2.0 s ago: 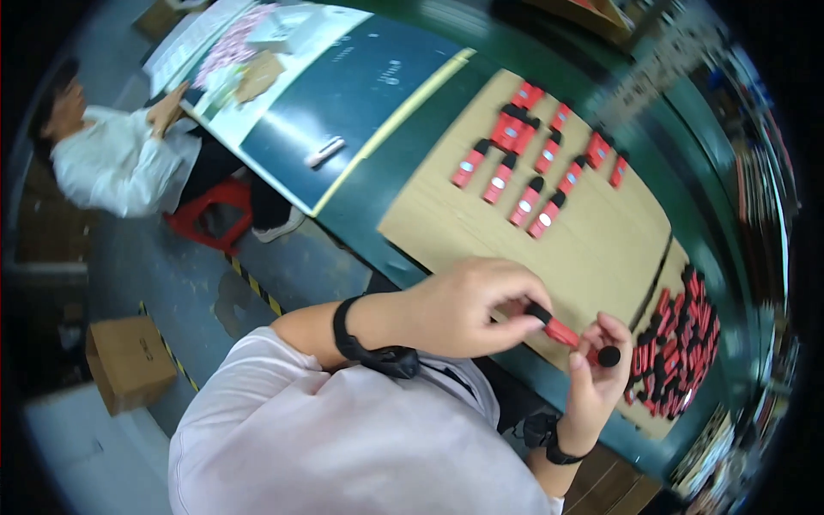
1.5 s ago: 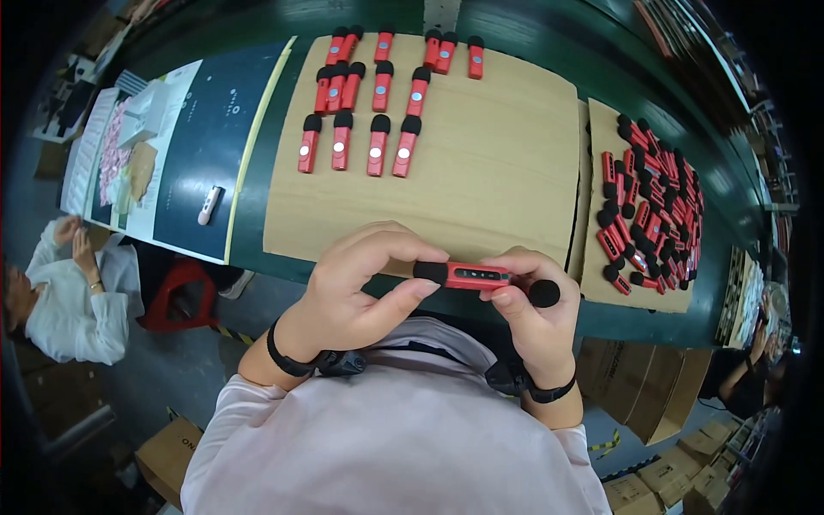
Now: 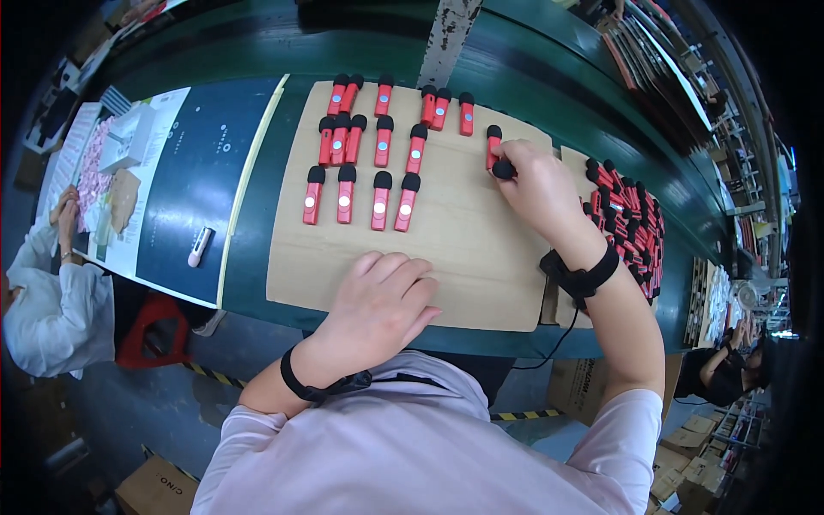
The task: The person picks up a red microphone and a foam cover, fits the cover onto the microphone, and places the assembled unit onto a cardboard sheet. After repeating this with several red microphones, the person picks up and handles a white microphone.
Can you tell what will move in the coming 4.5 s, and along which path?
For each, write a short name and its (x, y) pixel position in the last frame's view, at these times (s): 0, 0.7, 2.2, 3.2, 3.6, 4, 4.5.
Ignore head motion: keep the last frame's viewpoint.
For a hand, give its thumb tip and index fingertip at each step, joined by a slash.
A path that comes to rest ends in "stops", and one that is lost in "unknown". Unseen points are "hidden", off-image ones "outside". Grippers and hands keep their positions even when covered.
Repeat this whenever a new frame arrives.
red microphone with black foam cover: (493, 147) (491, 122) stops
red microphone with black foam cover: (507, 169) (457, 274) (479, 289) (512, 127) stops
red microphone with black foam cover: hidden hidden hidden hidden (602, 176) (590, 160) (517, 229)
left hand: (429, 313)/(430, 291) (440, 297)/(443, 261) (458, 302)/(457, 271) (433, 304)/(438, 277) (436, 300)/(441, 273) (432, 292)/(439, 265) (436, 283)/(441, 249)
right hand: (502, 172)/(502, 156) (462, 277)/(455, 231) (490, 288)/(492, 262) (516, 148)/(519, 134) (607, 184)/(606, 170) (588, 169)/(589, 152) (517, 253)/(497, 232)

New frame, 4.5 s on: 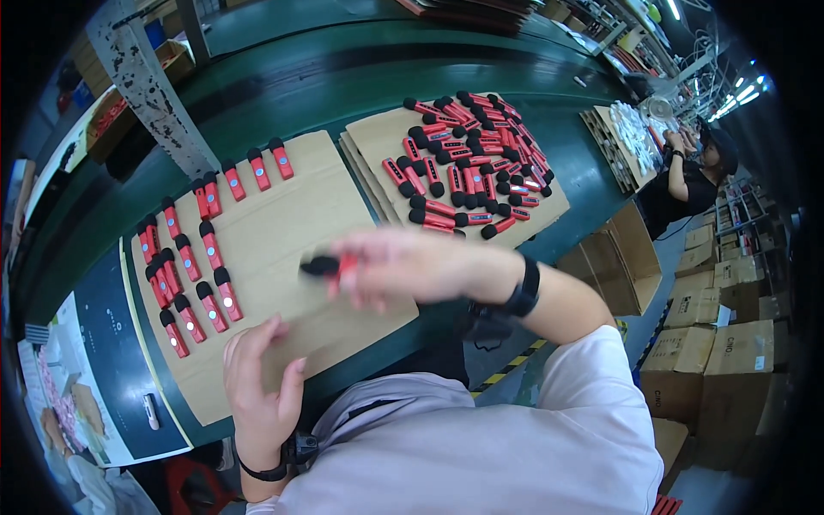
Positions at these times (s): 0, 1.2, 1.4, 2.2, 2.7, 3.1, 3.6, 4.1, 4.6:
red microphone with black foam cover: (330, 267) (292, 381) (299, 382) (301, 394) (302, 208) (313, 177) (291, 172) stops
red microphone with black foam cover: (337, 267) (337, 368) (345, 374) (346, 379) (341, 196) (344, 190) (330, 194) (277, 401) (278, 413)
left hand: (301, 359)/(280, 333) (282, 388)/(266, 374) (305, 385)/(284, 365) (324, 389)/(311, 373) (317, 377)/(297, 353) (324, 376)/(307, 355) (325, 376)/(305, 353) (318, 385)/(292, 360) (319, 395)/(293, 377)
right hand: (345, 289)/(320, 278) (320, 382)/(301, 358) (340, 379)/(322, 350) (344, 371)/(331, 339) (345, 190)/(335, 170) (360, 178)/(346, 165) (348, 189)/(340, 170) (329, 371)/(310, 351) (331, 382)/(310, 361)

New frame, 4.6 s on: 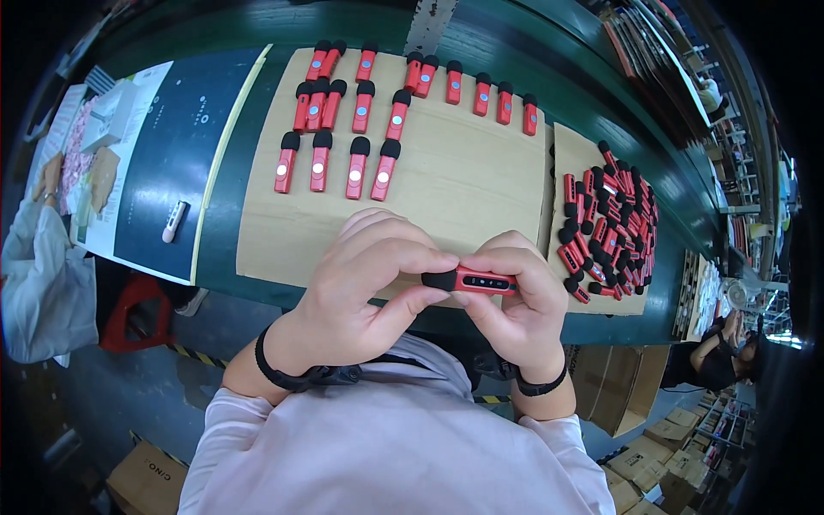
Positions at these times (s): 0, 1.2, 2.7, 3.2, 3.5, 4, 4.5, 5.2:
red microphone with black foam cover: (469, 281) (430, 153) (429, 123) stops
red microphone with black foam cover: hidden hidden (491, 247) (456, 271) (446, 276) (444, 280) (449, 279) (448, 149)
left hand: (438, 298)/(440, 264) (417, 287)/(421, 259) (429, 277)/(440, 236) (431, 297)/(439, 256) (433, 297)/(441, 258) (431, 297)/(440, 269) (435, 296)/(442, 258) (419, 284)/(419, 259)
right hand: (454, 294)/(465, 262) (443, 179)/(442, 157) (493, 264)/(484, 247) (463, 299)/(477, 262) (458, 302)/(474, 266) (457, 300)/(474, 269) (453, 301)/(462, 269) (469, 180)/(464, 160)

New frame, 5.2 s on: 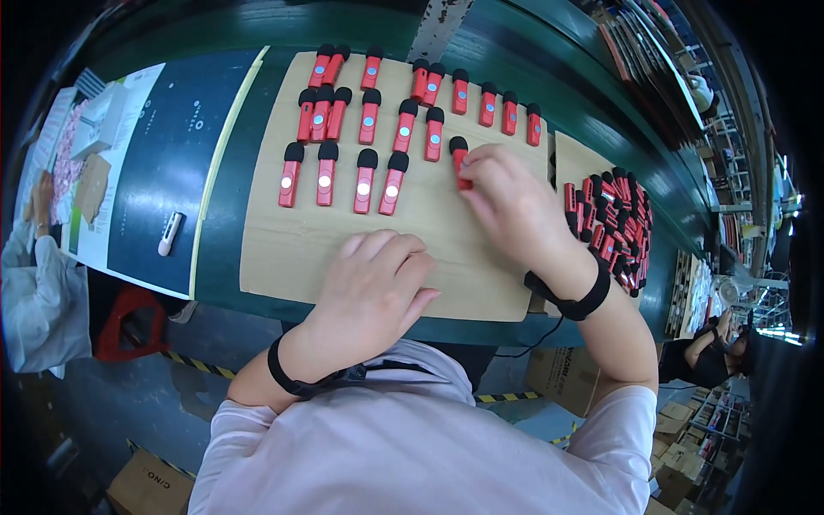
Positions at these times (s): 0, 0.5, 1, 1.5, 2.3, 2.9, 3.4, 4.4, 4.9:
red microphone with black foam cover: (461, 162) (471, 135) (462, 134) stops
red microphone with black foam cover: (576, 294) (576, 294) (576, 294) (573, 278) (483, 326) (489, 322) (502, 325) (477, 180) (488, 149)
left hand: (426, 294)/(427, 269) (428, 294)/(432, 267) (426, 282)/(431, 259) (453, 295)/(460, 277) (462, 336)/(473, 304) (471, 336)/(482, 308) (480, 332)/(489, 305) (434, 297)/(442, 264) (435, 295)/(442, 263)
right hand: (474, 189)/(470, 169) (489, 166)/(486, 145) (605, 274)/(609, 265) (573, 299)/(580, 284) (484, 341)/(508, 309) (484, 338)/(506, 307) (490, 329)/(508, 302) (485, 207)/(488, 190) (523, 167)/(527, 150)

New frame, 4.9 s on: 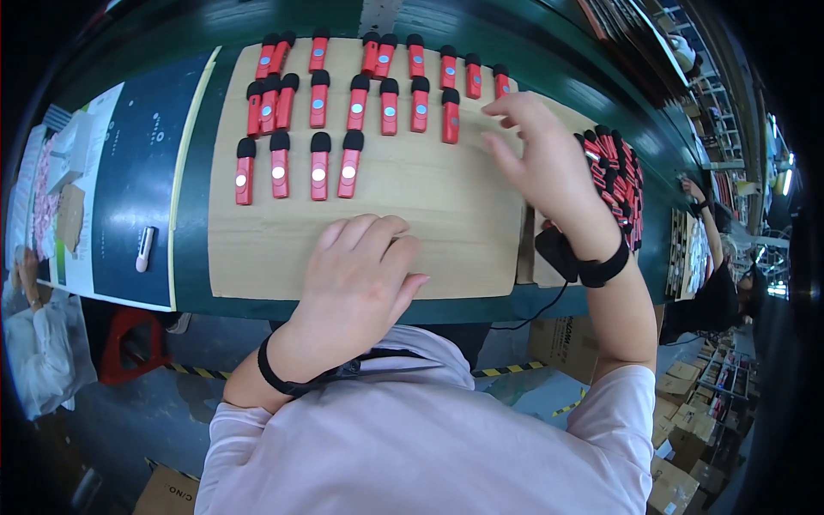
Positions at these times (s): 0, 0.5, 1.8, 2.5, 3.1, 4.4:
red microphone with black foam cover: (550, 163) (547, 161) (463, 287) (450, 297) (458, 295) (475, 125)
left hand: (411, 281)/(414, 246) (417, 281)/(417, 252) (433, 309)/(434, 265) (435, 307)/(444, 278) (435, 300)/(445, 271) (411, 281)/(411, 253)
right hand: (496, 135)/(498, 116) (550, 160)/(561, 155) (465, 302)/(479, 265) (461, 307)/(476, 274) (456, 310)/(470, 275) (535, 142)/(536, 125)

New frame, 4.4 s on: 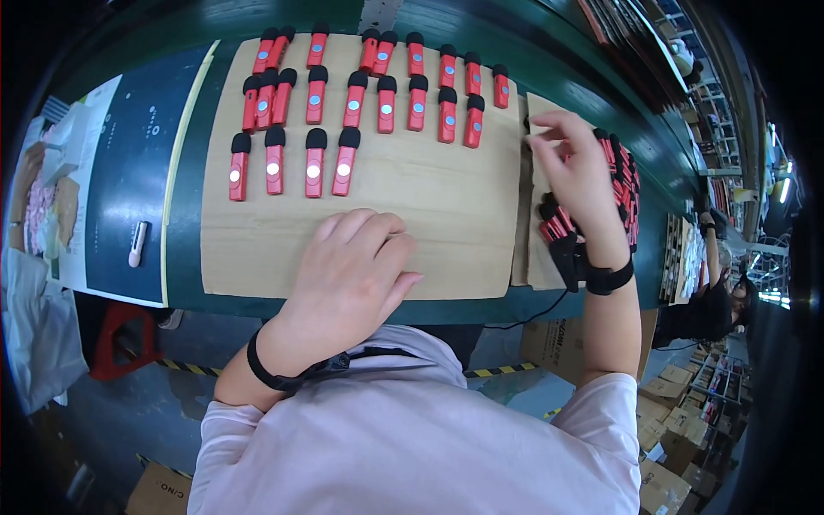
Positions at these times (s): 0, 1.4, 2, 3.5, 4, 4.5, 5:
red microphone with black foam cover: hidden (486, 270) (447, 291) (458, 252) (471, 252) (488, 216) (513, 129)
left hand: (406, 280)/(407, 252) (438, 292)/(441, 245) (426, 301)/(438, 271) (450, 252)/(449, 219) (445, 227)/(457, 227) (435, 231)/(439, 218) (393, 273)/(394, 247)
right hand: (535, 143)/(536, 126) (492, 274)/(493, 249) (457, 305)/(472, 269) (490, 270)/(450, 255) (480, 265)/(428, 251) (485, 236)/(466, 212) (500, 147)/(519, 133)

